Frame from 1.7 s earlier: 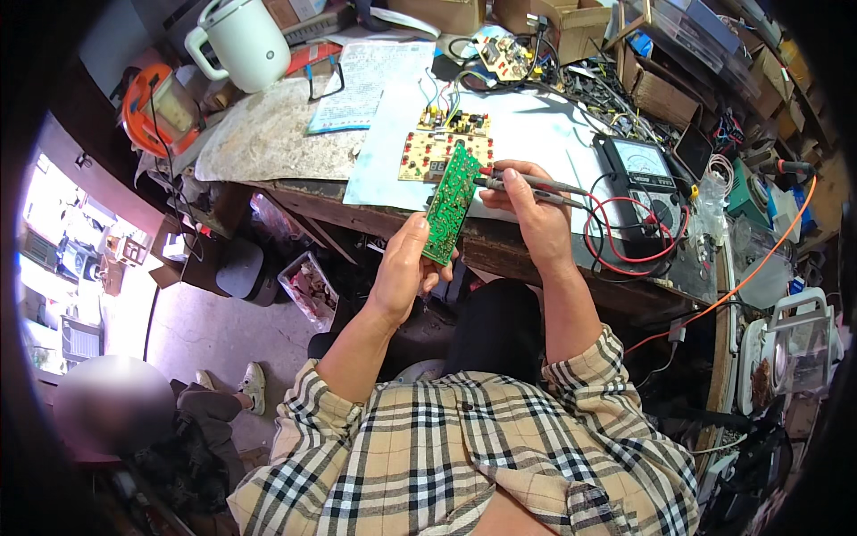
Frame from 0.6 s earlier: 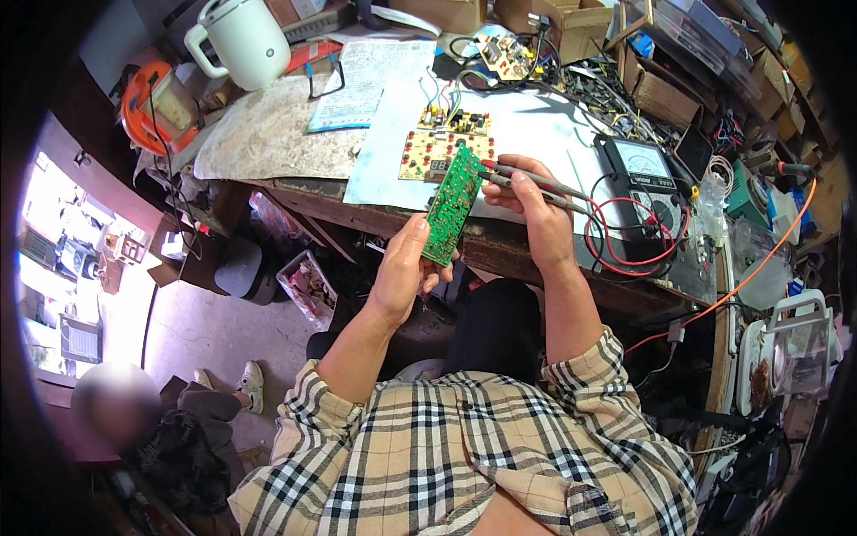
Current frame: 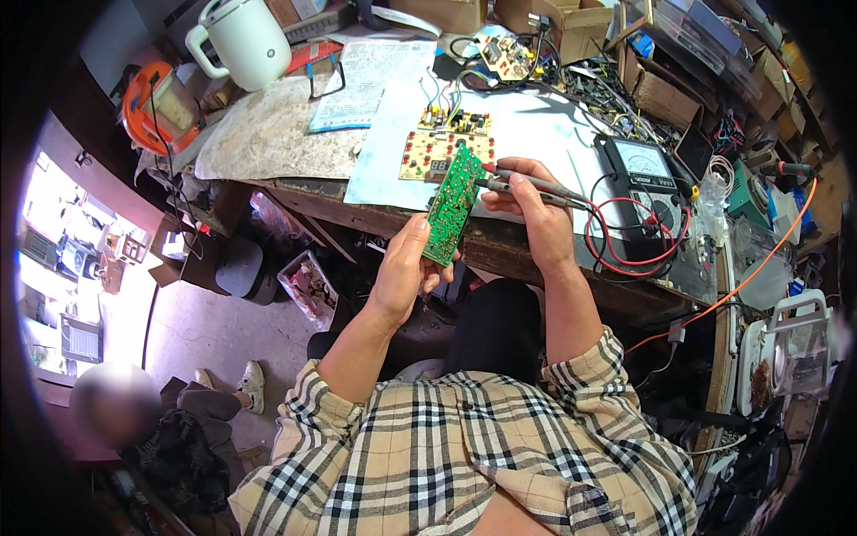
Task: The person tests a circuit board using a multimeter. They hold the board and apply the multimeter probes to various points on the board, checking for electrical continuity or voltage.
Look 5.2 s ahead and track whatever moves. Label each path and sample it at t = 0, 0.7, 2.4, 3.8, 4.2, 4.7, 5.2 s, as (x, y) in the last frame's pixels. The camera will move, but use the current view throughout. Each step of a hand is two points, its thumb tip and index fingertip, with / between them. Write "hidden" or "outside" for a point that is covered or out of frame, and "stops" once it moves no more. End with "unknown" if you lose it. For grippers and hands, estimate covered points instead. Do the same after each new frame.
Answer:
red and black multimeter probes: (534, 188) (528, 195) (520, 201) (523, 205) (525, 206) (514, 218) (516, 218)
right hand: (516, 173)/(500, 163) (508, 180)/(493, 179) (500, 188)/(486, 189) (508, 187)/(493, 197) (512, 187)/(497, 200) (486, 213)/(481, 219) (487, 210)/(483, 217)

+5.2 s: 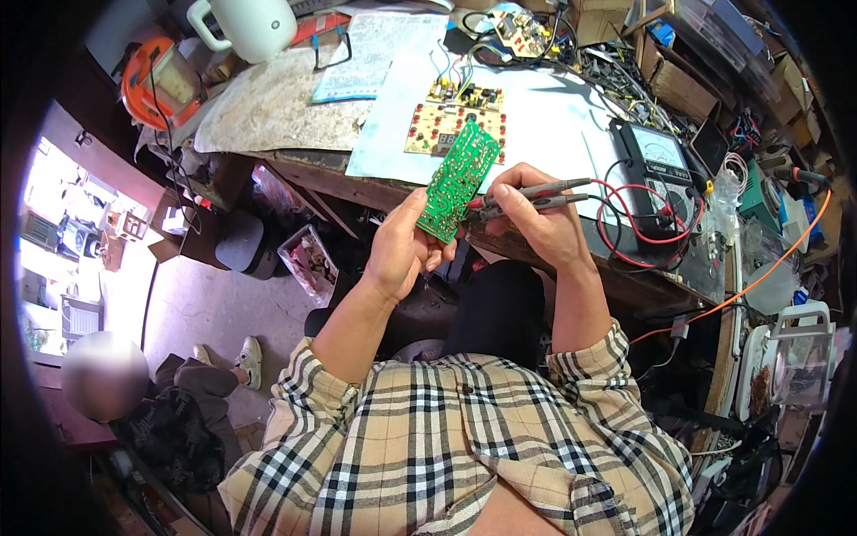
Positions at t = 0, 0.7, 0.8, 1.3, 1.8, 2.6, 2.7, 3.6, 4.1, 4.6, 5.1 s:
narrow green-backed circuit board: (458, 182) (461, 182) (462, 184) (408, 147) (417, 158) (419, 113) (433, 100) (464, 90) (477, 101) (466, 101) (460, 102)
red and black multimeter probes: (528, 198) (533, 194) (539, 192) (557, 179) (553, 179) (547, 179) (558, 179) (570, 174) (579, 182) (591, 80) (542, 83)
left hand: (415, 188)/(459, 201) (421, 190)/(459, 200) (422, 193)/(455, 199) (368, 172)/(397, 170) (375, 177)/(403, 181) (399, 145)/(401, 133) (425, 130)/(418, 113) (459, 112)/(451, 92) (462, 118)/(457, 91) (444, 127)/(430, 78) (434, 127)/(423, 86)
right hand: (497, 187)/(492, 196) (506, 180)/(499, 190) (520, 172)/(512, 183) (549, 153)/(534, 165) (539, 154)/(527, 166) (535, 154)/(524, 164) (545, 156)/(536, 166) (567, 150)/(555, 157) (567, 155)/(557, 160) (577, 49)/(558, 59) (523, 60)/(516, 81)

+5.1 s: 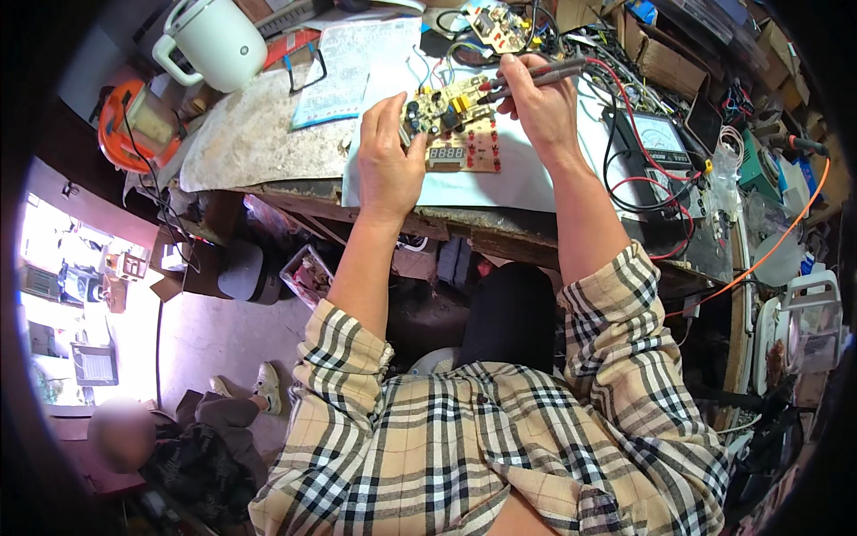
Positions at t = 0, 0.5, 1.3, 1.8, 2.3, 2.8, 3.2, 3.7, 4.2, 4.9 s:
red and black multimeter probes: (529, 79) (523, 85) (509, 95) (507, 93) (504, 96) (529, 88) (527, 91) (530, 88) (525, 90) (515, 92)
right hand: (507, 57)/(502, 80) (498, 66)/(489, 82) (480, 85)/(470, 91) (480, 83)/(471, 91) (479, 82)/(472, 93) (507, 70)/(501, 84) (506, 74)/(498, 86) (507, 74)/(499, 85) (509, 78)/(499, 85) (502, 78)/(493, 86)

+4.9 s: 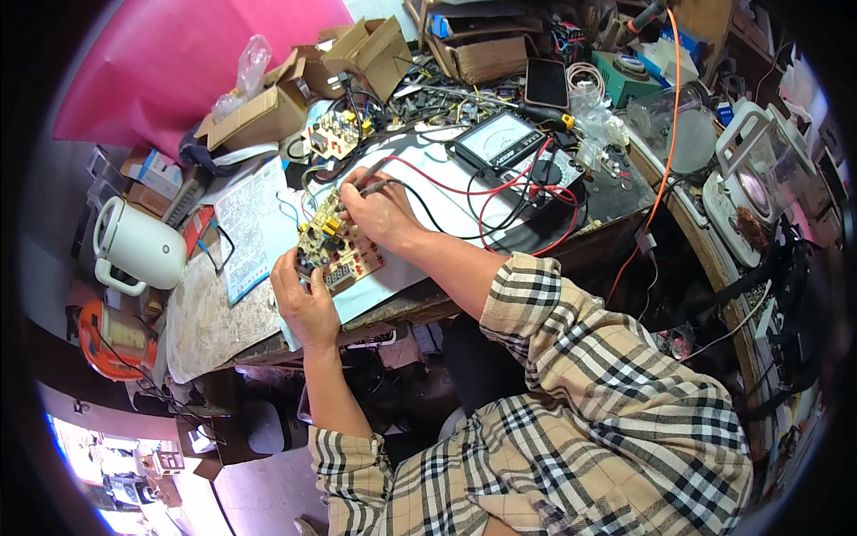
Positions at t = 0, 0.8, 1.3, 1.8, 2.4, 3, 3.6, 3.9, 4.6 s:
red and black multimeter probes: (363, 189) (373, 178) (369, 181) (369, 182) (374, 171) (372, 176) (370, 176) (375, 173) (388, 156)
right hand: (345, 186)/(345, 195) (352, 176)/(351, 188) (351, 181)/(349, 192) (350, 184)/(350, 194) (354, 169)/(353, 176) (350, 175)/(352, 175) (350, 174)/(353, 173) (353, 171)/(357, 172) (364, 149)/(364, 159)

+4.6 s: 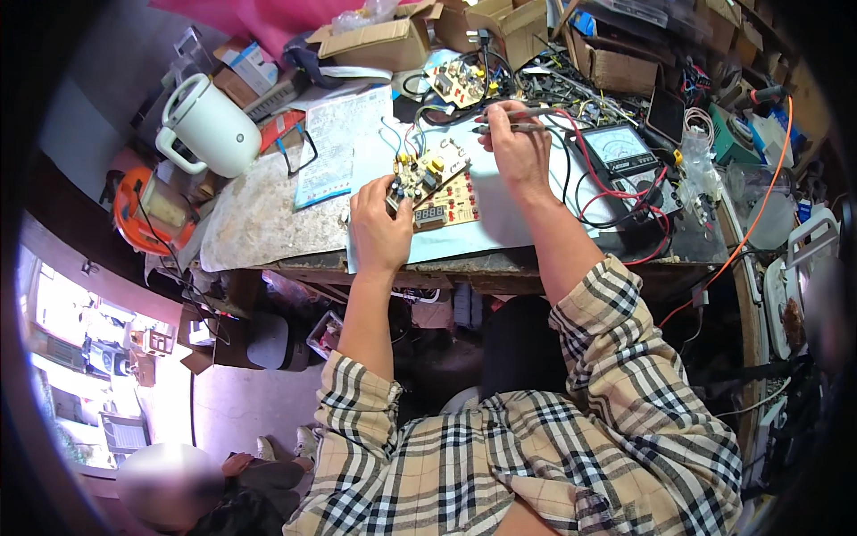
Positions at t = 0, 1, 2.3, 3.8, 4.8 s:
narrow green-backed circuit board: (427, 173) (430, 155) (390, 181) (383, 191) (384, 195)
red and black multimeter probes: (513, 122) (498, 114) (465, 142) (459, 149) (457, 150)
left hand: (405, 204)/(392, 180) (437, 176)/(423, 135) (398, 202)/(385, 153) (395, 210)/(378, 167) (394, 213)/(380, 168)
right hand: (494, 106)/(488, 116) (501, 92)/(481, 101) (440, 130)/(427, 139) (436, 132)/(425, 148) (432, 137)/(421, 155)

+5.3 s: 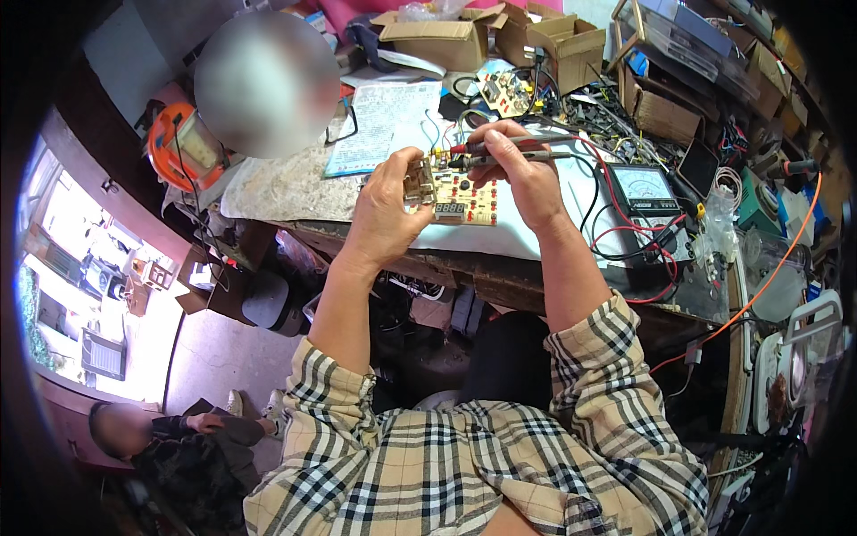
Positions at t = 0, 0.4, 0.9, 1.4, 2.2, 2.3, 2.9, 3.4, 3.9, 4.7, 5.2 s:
narrow green-backed circuit board: (419, 182) (420, 181) (420, 182) (418, 182) (424, 195) (426, 195) (429, 199) (436, 199) (421, 205) (345, 162) (409, 192)
red and black multimeter probes: (506, 153) (496, 157) (495, 156) (502, 153) (489, 162) (488, 162) (493, 168) (491, 180) (484, 173) (569, 139) (543, 142)
left hand: (424, 202)/(418, 155) (425, 201)/(418, 155) (425, 202)/(418, 156) (425, 203)/(416, 157) (422, 210)/(431, 172) (422, 212)/(432, 175) (426, 215)/(429, 166) (430, 222)/(435, 174) (422, 222)/(425, 173) (347, 164)/(348, 124) (471, 184)/(474, 153)
right hand: (488, 133)/(472, 141) (475, 141)/(462, 150) (473, 141)/(460, 152) (482, 136)/(468, 149) (471, 146)/(460, 163) (468, 148)/(457, 166) (459, 166)/(456, 174) (455, 183)/(454, 188) (451, 176)/(446, 187) (556, 117)/(540, 115) (524, 122)/(514, 123)

